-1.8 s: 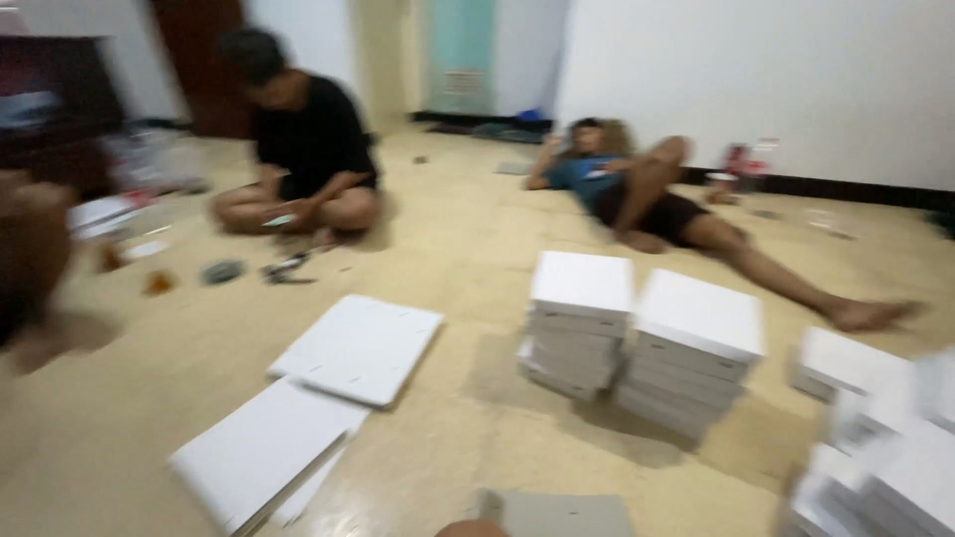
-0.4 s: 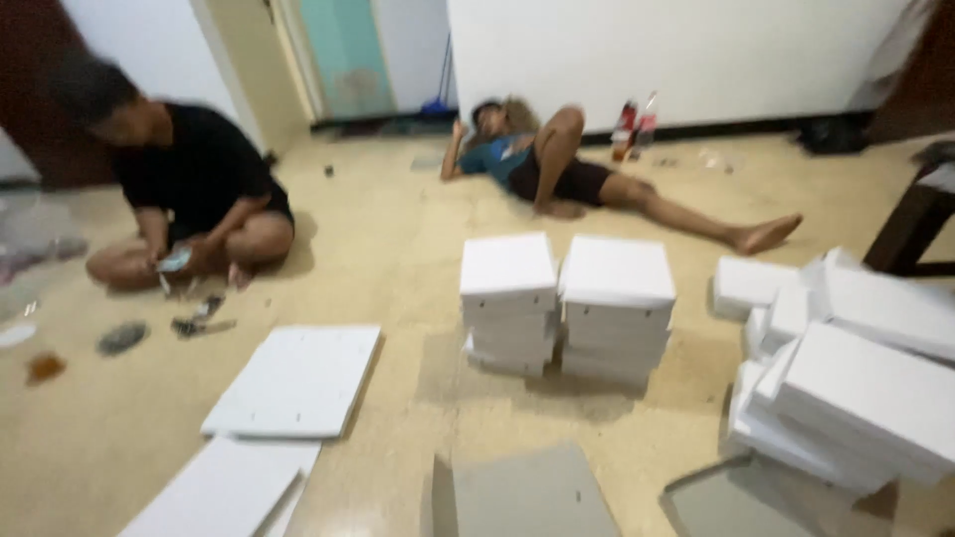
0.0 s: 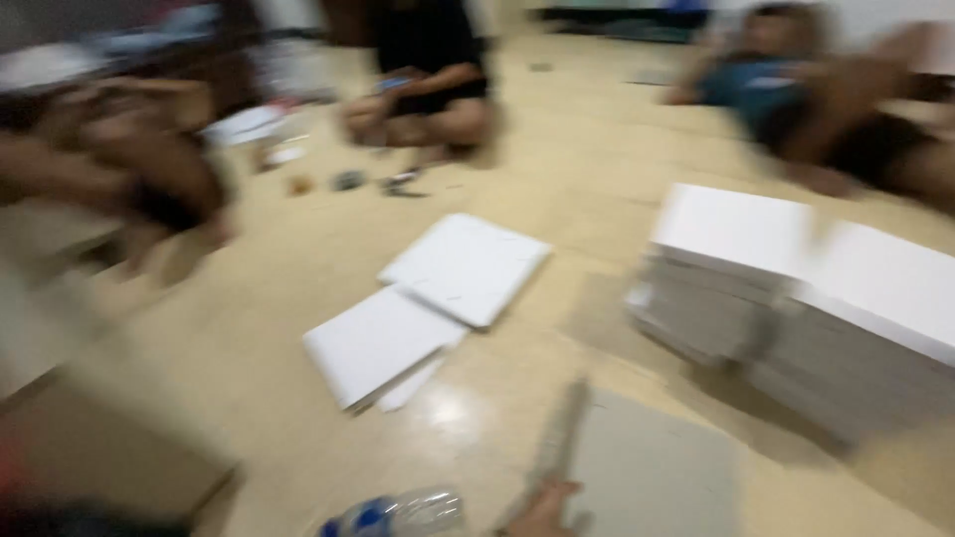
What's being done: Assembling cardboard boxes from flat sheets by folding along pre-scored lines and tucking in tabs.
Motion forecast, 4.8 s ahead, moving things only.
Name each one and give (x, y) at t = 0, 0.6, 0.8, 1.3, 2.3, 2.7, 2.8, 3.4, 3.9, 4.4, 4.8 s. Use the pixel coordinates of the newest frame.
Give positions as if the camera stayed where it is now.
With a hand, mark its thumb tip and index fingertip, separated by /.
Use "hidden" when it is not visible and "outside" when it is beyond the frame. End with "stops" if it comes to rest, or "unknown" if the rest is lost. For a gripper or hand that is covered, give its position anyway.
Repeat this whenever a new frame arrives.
white and grey cardboard box base with holes: (645, 470) (646, 456) (651, 449) (648, 442) (785, 486) (776, 487) (790, 484) (777, 432) (771, 440) (721, 448) (769, 439)
left hand: (582, 517)/(576, 488) (595, 462)/(569, 433) (639, 510)/(609, 441) outside/(696, 517) (728, 464)/(715, 443) (744, 483)/(748, 450) (754, 489)/(763, 473) (779, 523)/(780, 482) (767, 534)/(780, 497) outside/(774, 485) (729, 532)/(737, 468)
right hand: (841, 486)/(828, 464) outside/(753, 528) outside/(765, 536) outside/(753, 527) (861, 493)/(836, 492) (805, 521)/(796, 502) (803, 519)/(799, 504) (782, 517)/(788, 507) (780, 520)/(788, 503) (781, 520)/(791, 486) (755, 526)/(751, 472)

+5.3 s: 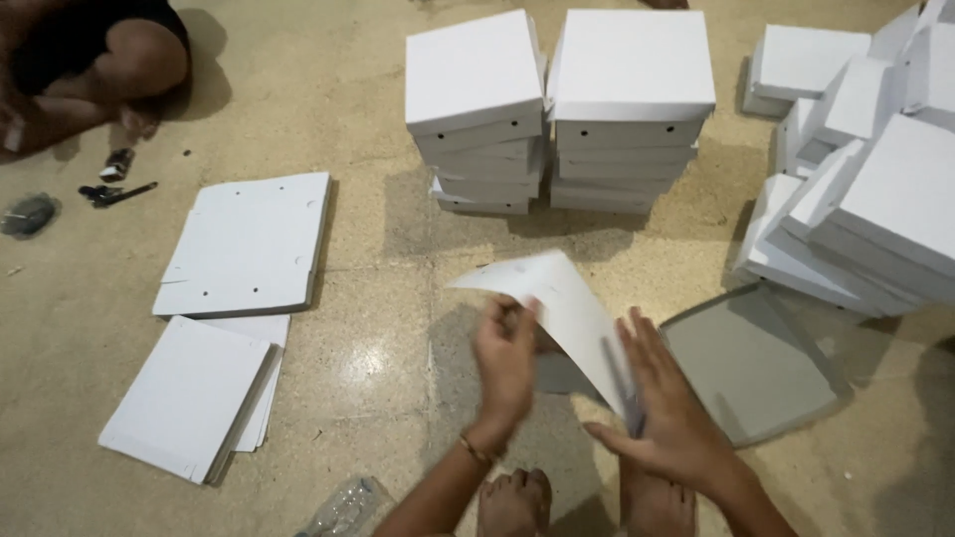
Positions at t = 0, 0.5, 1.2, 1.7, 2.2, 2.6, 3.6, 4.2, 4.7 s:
white and grey cardboard box base with holes: (567, 336) (566, 317) (555, 315) (556, 316) (533, 352) (523, 337) (499, 344) (577, 326) (601, 398)
left hand: (532, 302)/(533, 303) (601, 368)/(593, 341) (629, 456)/(629, 407) (633, 436)/(622, 359) (574, 369)/(581, 373) (574, 359)/(579, 368) (549, 368)/(553, 347) (597, 440)/(589, 362) (581, 362)/(593, 353)
right hand: (585, 424)/(618, 321) (602, 400)/(636, 325) (601, 375)/(627, 359) (619, 341)/(630, 350) (623, 353)/(626, 373) (608, 387)/(612, 354) (564, 410)/(567, 369) (639, 312)/(663, 264) (631, 325)/(634, 281)

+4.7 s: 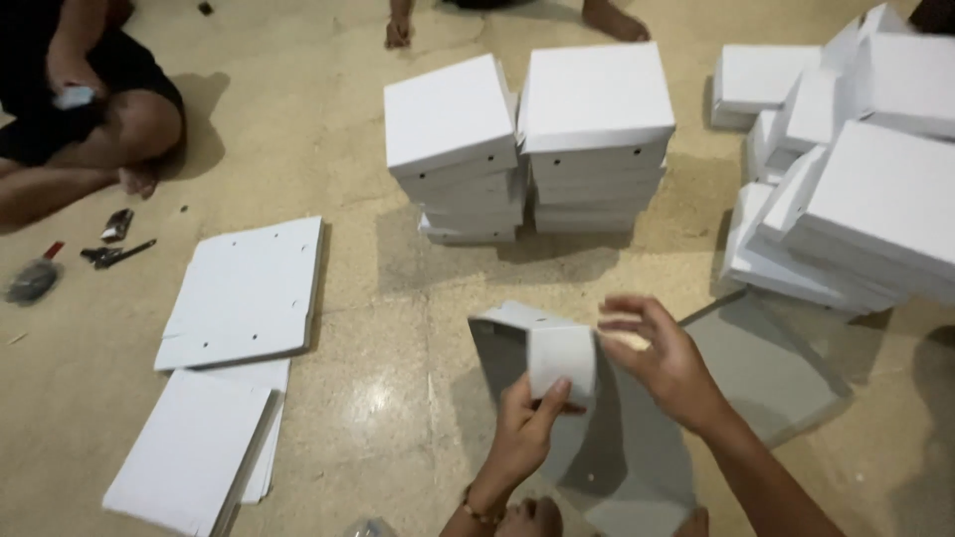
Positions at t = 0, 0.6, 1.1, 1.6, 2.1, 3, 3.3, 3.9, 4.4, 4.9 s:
white and grey cardboard box base with holes: (589, 418) (562, 409) (524, 398) (523, 394) (528, 389) (505, 379) (512, 398) (534, 379) (521, 374) (545, 416)
left hand: (566, 384)/(578, 373) (564, 393)/(561, 401) (580, 406)/(569, 391) (582, 406)/(572, 397) (565, 412)/(580, 415) (537, 391)/(536, 357) (556, 407)/(536, 341) (581, 411)/(574, 379) (586, 428)/(565, 390) (589, 514)/(594, 462)
right hand: (610, 343)/(611, 298) (631, 395)/(622, 379) (594, 402)/(592, 390) (594, 404)/(592, 394) (598, 406)/(596, 396) (581, 439)/(535, 370) (593, 404)/(571, 328) (642, 345)/(618, 329) (612, 378)/(596, 411) (609, 421)/(627, 441)

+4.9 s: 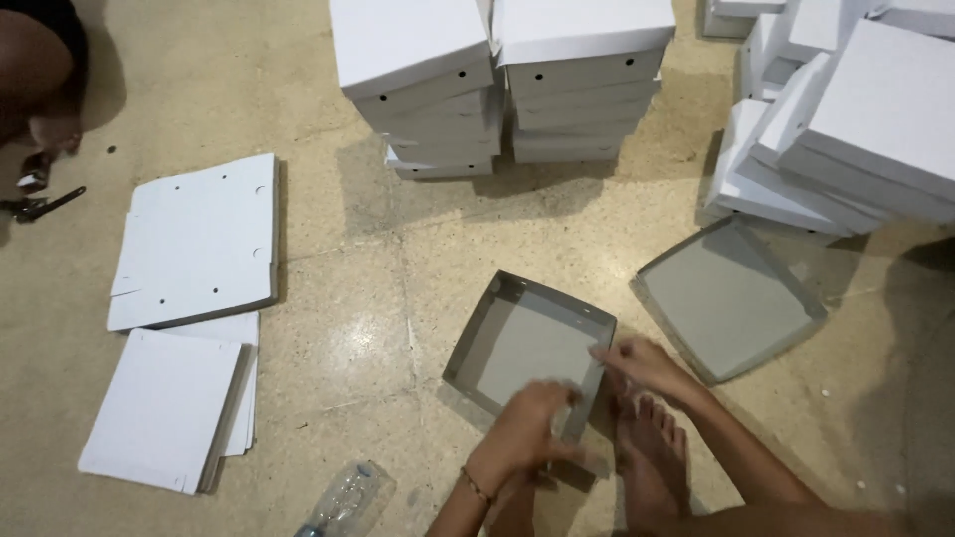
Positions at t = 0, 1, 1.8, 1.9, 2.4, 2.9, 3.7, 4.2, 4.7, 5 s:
white and grey cardboard box base with holes: (530, 355) (518, 332) (508, 319) (502, 320) (504, 326) (511, 326) (503, 324) (505, 336) (498, 343) (451, 357)
white and grey cardboard box lid: (728, 298) (728, 298) (728, 298) (728, 298) (728, 298) (728, 298) (728, 298) (728, 298) (702, 303) (580, 334)
left hand: (577, 447)/(581, 397) (544, 377)/(540, 384) (536, 363)/(530, 380) (533, 359)/(525, 380) (527, 356)/(520, 384) (562, 359)/(558, 359) (555, 344)/(557, 353) (578, 353)/(569, 340) (484, 399)/(477, 381) (501, 432)/(487, 385)
right hand: (594, 356)/(612, 375) (588, 340)/(591, 344) (578, 350)/(585, 340) (578, 352)/(585, 342) (577, 357)/(582, 346) (583, 371)/(583, 344) (569, 371)/(566, 354) (600, 372)/(600, 344) (619, 425)/(627, 406) (688, 345)/(667, 344)

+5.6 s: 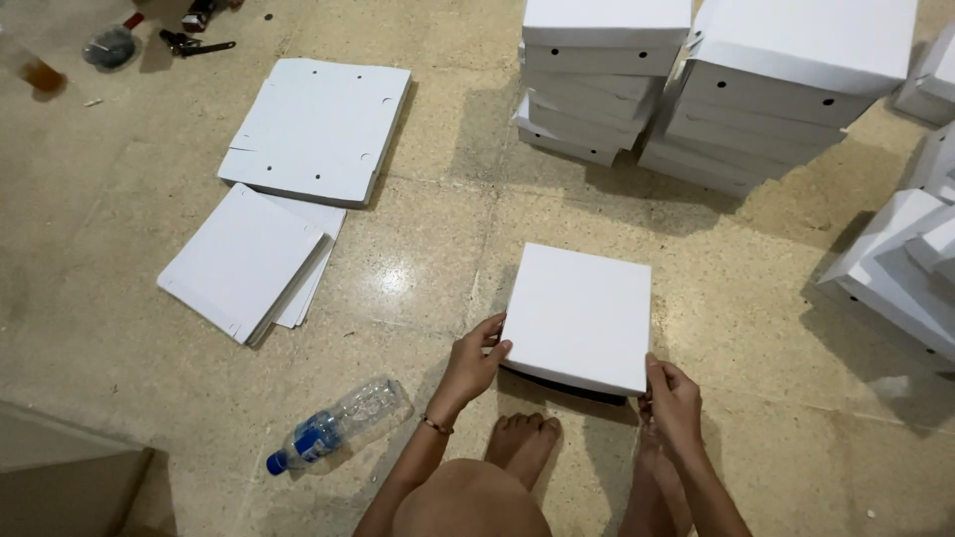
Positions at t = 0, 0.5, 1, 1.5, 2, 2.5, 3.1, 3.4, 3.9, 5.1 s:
white and grey cardboard box lid: (577, 318) (575, 319) (577, 317) (578, 315) (581, 318) (587, 317) (595, 313) (591, 312) (589, 355) (591, 367)
left hand: (506, 346)/(503, 316) (500, 349)/(495, 317) (496, 350)/(494, 315) (496, 347)/(499, 313) (500, 348)/(508, 316) (517, 347)/(510, 320) (523, 350)/(520, 323) (521, 351)/(517, 316) (531, 321)/(510, 295) (555, 283)/(551, 287)
right hand: (654, 362)/(638, 372) (625, 378)/(635, 372) (626, 386)/(629, 384) (631, 387)/(633, 377) (633, 395)/(635, 380) (644, 389)/(642, 388) (656, 385)/(657, 380) (652, 378)/(654, 375) (665, 377)/(682, 357) (662, 316)/(659, 310)

